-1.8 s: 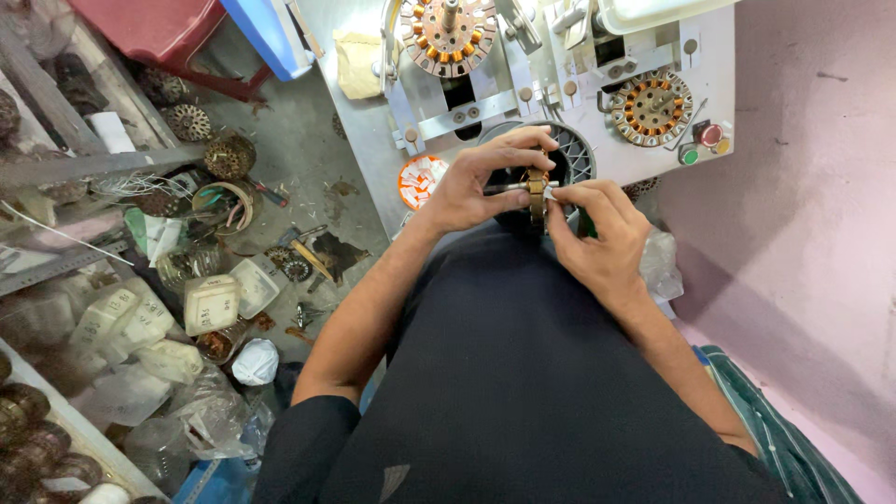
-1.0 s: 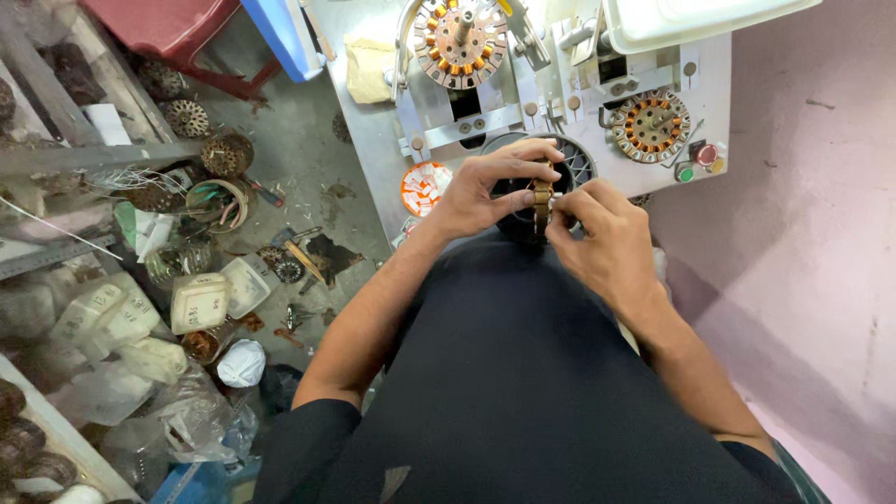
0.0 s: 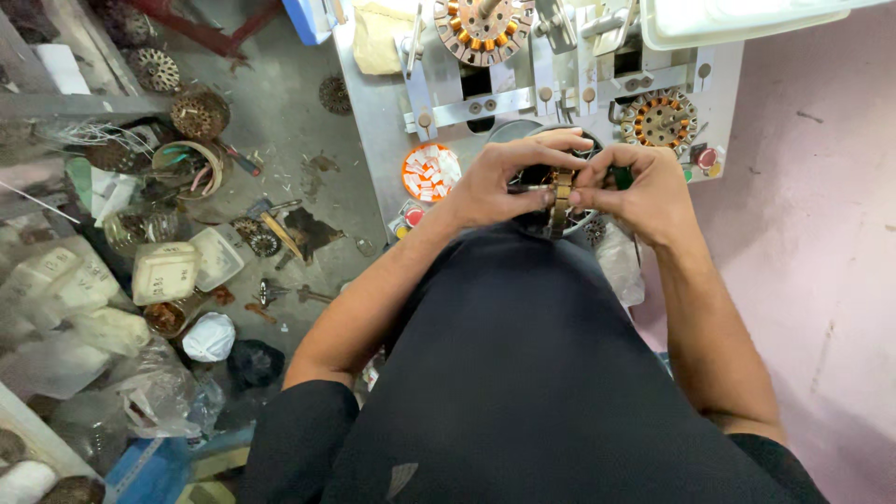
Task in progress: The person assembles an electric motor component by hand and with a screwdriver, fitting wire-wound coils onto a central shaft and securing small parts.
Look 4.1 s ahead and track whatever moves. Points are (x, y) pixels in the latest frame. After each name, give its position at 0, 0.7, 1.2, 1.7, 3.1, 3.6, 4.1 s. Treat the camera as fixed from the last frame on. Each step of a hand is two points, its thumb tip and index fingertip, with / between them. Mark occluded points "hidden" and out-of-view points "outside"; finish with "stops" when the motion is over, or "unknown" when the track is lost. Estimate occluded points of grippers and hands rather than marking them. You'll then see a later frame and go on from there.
green-handled screwdriver: (620, 181) (657, 194) (615, 243) (616, 210) (680, 196) (684, 215) (622, 247)
left hand: (551, 198)/(577, 165) (571, 241)/(587, 148) (552, 207)/(579, 166) (550, 201)/(576, 168) (440, 184)/(437, 175) (442, 177)/(438, 171) (555, 230)/(558, 217)
right hand: (575, 200)/(584, 184) (664, 183)/(703, 169) (590, 228)/(657, 256) (596, 208)/(654, 200) (655, 187)/(727, 179) (671, 196)/(703, 169) (570, 233)/(581, 222)

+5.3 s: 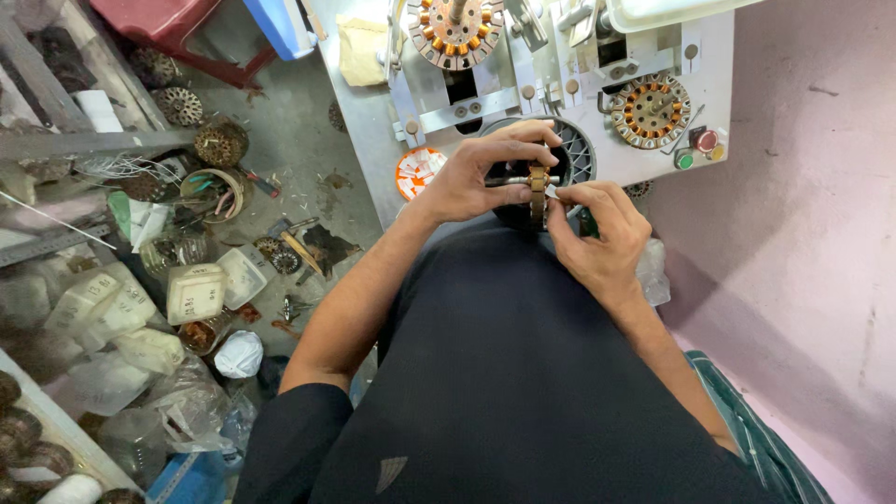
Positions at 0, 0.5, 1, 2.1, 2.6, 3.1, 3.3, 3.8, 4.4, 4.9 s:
copper-wound stator on steel shaft: (538, 183) (536, 182) (532, 182) (540, 178) (543, 187) (542, 177) (544, 177) (543, 173) stops
green-handled screwdriver: (585, 224) (570, 207) (591, 171) (641, 192) (584, 236) (618, 177) (613, 161) (618, 155) (612, 154) (593, 174)
left hand: (533, 201)/(551, 162) (532, 189)/(551, 159) (530, 194)/(552, 154) (549, 224)/(555, 152) (533, 198)/(553, 159) (530, 185)/(553, 147) stops
right hand: (557, 199)/(566, 189) (550, 194)/(554, 181) (551, 188)/(553, 173) (615, 193)/(692, 176) (567, 216)/(616, 247) (582, 176)/(636, 151) (582, 168)/(645, 135) (586, 160)/(650, 125) (583, 164)/(635, 121) (573, 175)/(609, 150)

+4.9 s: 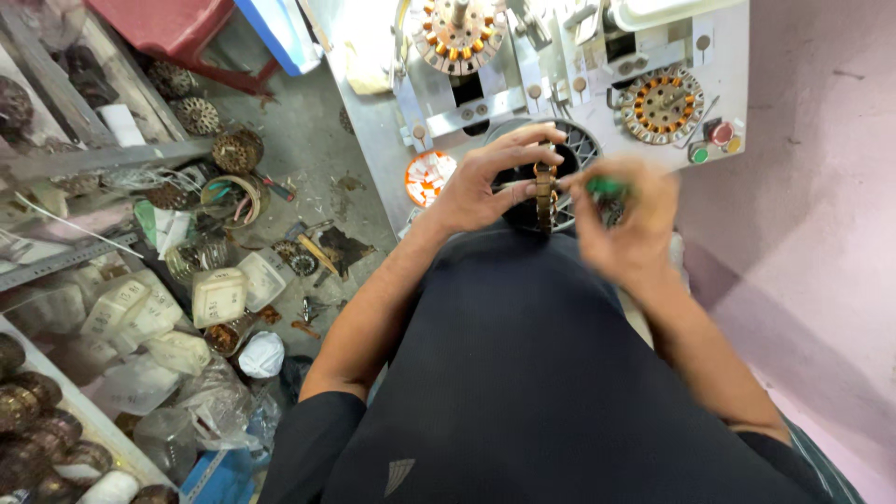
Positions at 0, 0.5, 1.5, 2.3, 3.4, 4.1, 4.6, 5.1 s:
green-handled screwdriver: (596, 186) (736, 162) (670, 174) (588, 220) (581, 240) (590, 224) (583, 227) (582, 206)
small white insulation piece: hidden hidden hidden (526, 194) (549, 226) (558, 194) (553, 193) hidden
left hand: (538, 191)/(558, 159) (438, 186)/(431, 177) (444, 180)/(438, 172) (508, 214)/(520, 195) (539, 227)/(548, 219) (538, 199)/(555, 166) (535, 198)/(552, 167) (536, 189)/(555, 166)
right hand: (577, 185)/(611, 164) (698, 158)/(793, 148) (647, 167)/(719, 147) (542, 220)/(546, 189) (560, 227)/(562, 217) (564, 200)/(568, 189) (556, 199)/(563, 192) (558, 199)/(559, 188)

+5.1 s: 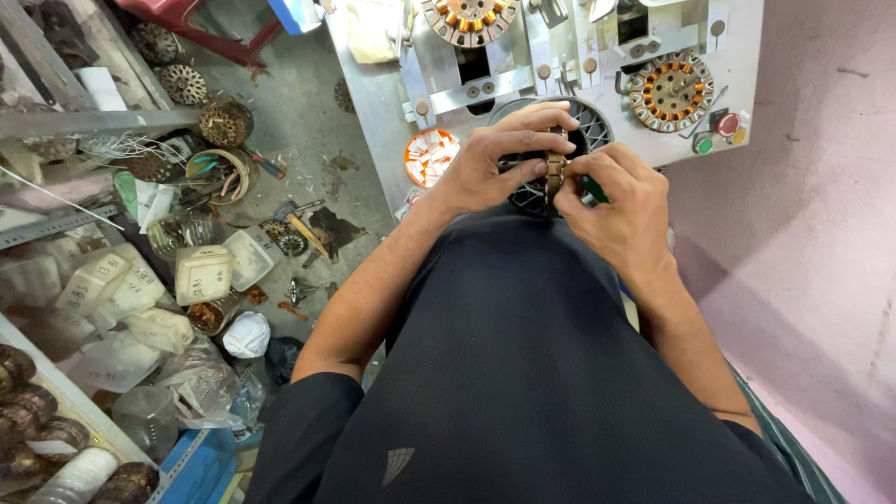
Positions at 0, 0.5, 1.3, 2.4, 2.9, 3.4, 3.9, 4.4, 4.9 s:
green-handled screwdriver: (594, 189) (618, 168) (632, 158) (591, 183) (636, 158) (633, 149) (611, 182) (674, 192) (689, 199)
left hand: (547, 170)/(569, 145) (545, 179)/(566, 143) (550, 201)/(565, 115) (542, 183)/(564, 141) (545, 175)/(568, 146) (543, 178)/(565, 152) (518, 169)/(514, 145) (457, 191)/(454, 192) (465, 183)/(459, 175)
right hand: (569, 181)/(572, 169) (572, 179)/(572, 161) (607, 166)/(632, 116) (579, 181)/(618, 189) (595, 159)/(682, 124) (601, 153)/(664, 121) (594, 180)/(650, 174) (646, 179)/(731, 172) (652, 185)/(667, 168)

